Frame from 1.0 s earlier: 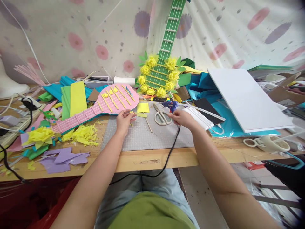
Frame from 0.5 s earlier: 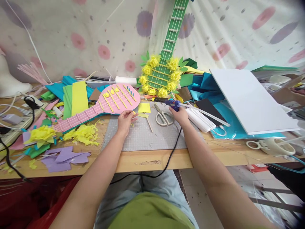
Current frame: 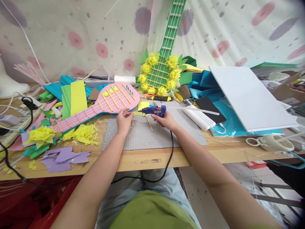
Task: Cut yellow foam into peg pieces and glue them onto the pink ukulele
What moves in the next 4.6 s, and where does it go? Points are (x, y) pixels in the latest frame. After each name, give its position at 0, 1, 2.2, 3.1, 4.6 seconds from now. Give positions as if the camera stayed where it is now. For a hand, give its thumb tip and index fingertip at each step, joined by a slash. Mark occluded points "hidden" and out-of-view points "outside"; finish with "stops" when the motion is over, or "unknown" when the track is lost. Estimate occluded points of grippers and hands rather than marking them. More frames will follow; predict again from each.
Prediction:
blue hot glue gun: (156, 111) (152, 112) (153, 114) (177, 104) (179, 106)
right hand: (151, 115)/(155, 120) (148, 117)/(151, 119) (149, 118)/(151, 119) (171, 107)/(177, 108) (149, 113)/(148, 112)

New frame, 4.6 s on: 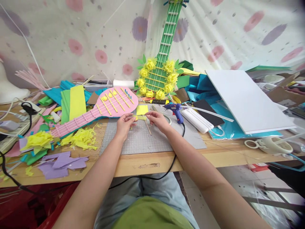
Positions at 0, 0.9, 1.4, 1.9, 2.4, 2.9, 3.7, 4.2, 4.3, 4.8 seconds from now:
small yellow foam piece: (136, 118) (143, 120) stops
left hand: (137, 117)/(133, 114) (143, 121)/(139, 116) (144, 121)/(139, 116) (140, 119)/(136, 116) (141, 120)/(136, 116) (142, 119)/(137, 116) (142, 120)/(137, 117) (141, 120)/(135, 116) (143, 121)/(137, 117) (140, 119)/(134, 116)
right hand: (147, 117)/(146, 116) (143, 121)/(144, 119) (143, 120)/(145, 119) (143, 121)/(143, 116) (142, 120)/(144, 116) (142, 118)/(145, 116) (142, 120)/(146, 116) (145, 120)/(146, 118) (144, 120)/(145, 118) (148, 118)/(146, 119)

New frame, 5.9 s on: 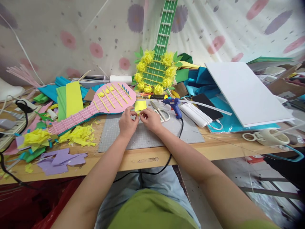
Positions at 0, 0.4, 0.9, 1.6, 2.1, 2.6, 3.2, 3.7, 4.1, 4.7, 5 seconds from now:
left hand: (137, 117)/(135, 108) (138, 117)/(139, 108) (135, 118)/(136, 106) (136, 114)/(128, 109) (135, 113)/(127, 109) (138, 115)/(130, 110) (139, 116)/(131, 111) (139, 116)/(132, 110) (141, 114)/(133, 112) stops

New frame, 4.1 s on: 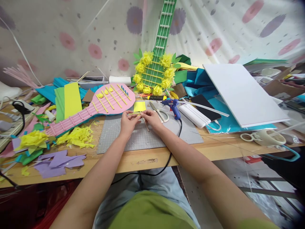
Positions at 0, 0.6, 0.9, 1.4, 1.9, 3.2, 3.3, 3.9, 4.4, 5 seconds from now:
white-handled scissors: (158, 113) (158, 113) (158, 113) (158, 113) (158, 113) (156, 113) (157, 113) (143, 115) (139, 118) (139, 118)
small yellow foam piece: (140, 114) (140, 115) (142, 115) (142, 114) (140, 115) (128, 113) (128, 113) (128, 113) (131, 113) (132, 114)
left hand: (141, 115)/(132, 113) (139, 116)/(134, 114) (139, 116)/(132, 115) (141, 115)/(135, 113) (141, 116)/(134, 114) (128, 112)/(122, 112) (127, 112)/(122, 112) (126, 111)/(122, 110) stops
right hand: (140, 113)/(141, 115) (141, 113)/(141, 115) (143, 112)/(141, 115) (141, 112)/(143, 114) (141, 112)/(144, 115) (155, 116)/(159, 112) (157, 117)/(161, 115) (140, 121)/(145, 113) (137, 126)/(144, 120) (137, 126)/(144, 120)

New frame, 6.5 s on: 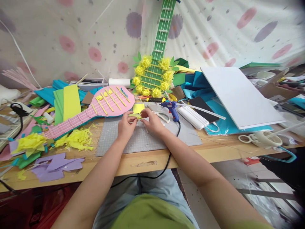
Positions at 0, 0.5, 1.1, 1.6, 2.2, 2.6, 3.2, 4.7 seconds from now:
small yellow foam piece: (139, 117) (139, 117) (141, 116) (140, 116) (141, 116) (141, 116) (139, 118) (132, 113)
left hand: (137, 120)/(134, 113) (137, 120)/(133, 112) (139, 116)/(134, 112) (142, 118)/(136, 113) (143, 119)/(140, 113) (142, 119)/(139, 112) (140, 121)/(133, 112) (132, 114)/(129, 111)
right hand: (142, 120)/(141, 114) (140, 120)/(143, 116) (141, 120)/(144, 117) (142, 119)/(145, 117) (142, 120)/(144, 116) (142, 119)/(143, 116) (141, 118)/(142, 117) (156, 117)/(159, 116)

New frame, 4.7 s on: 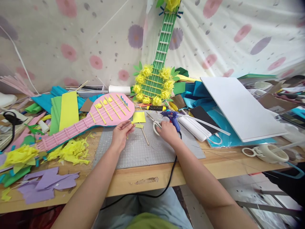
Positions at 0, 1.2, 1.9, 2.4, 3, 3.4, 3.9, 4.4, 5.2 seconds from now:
white-handled scissors: (156, 124) (144, 132) stops
small yellow foam piece: (132, 123) (125, 126) stops
left hand: (133, 125)/(130, 121) (125, 127)/(124, 119) (125, 128)/(125, 120) (125, 128)/(125, 120) (125, 128)/(126, 121) (125, 128)/(126, 121) (125, 128)/(126, 120) (125, 128)/(125, 120) (127, 127)/(125, 121)
right hand: (157, 127)/(160, 126) (145, 137)/(151, 133) stops

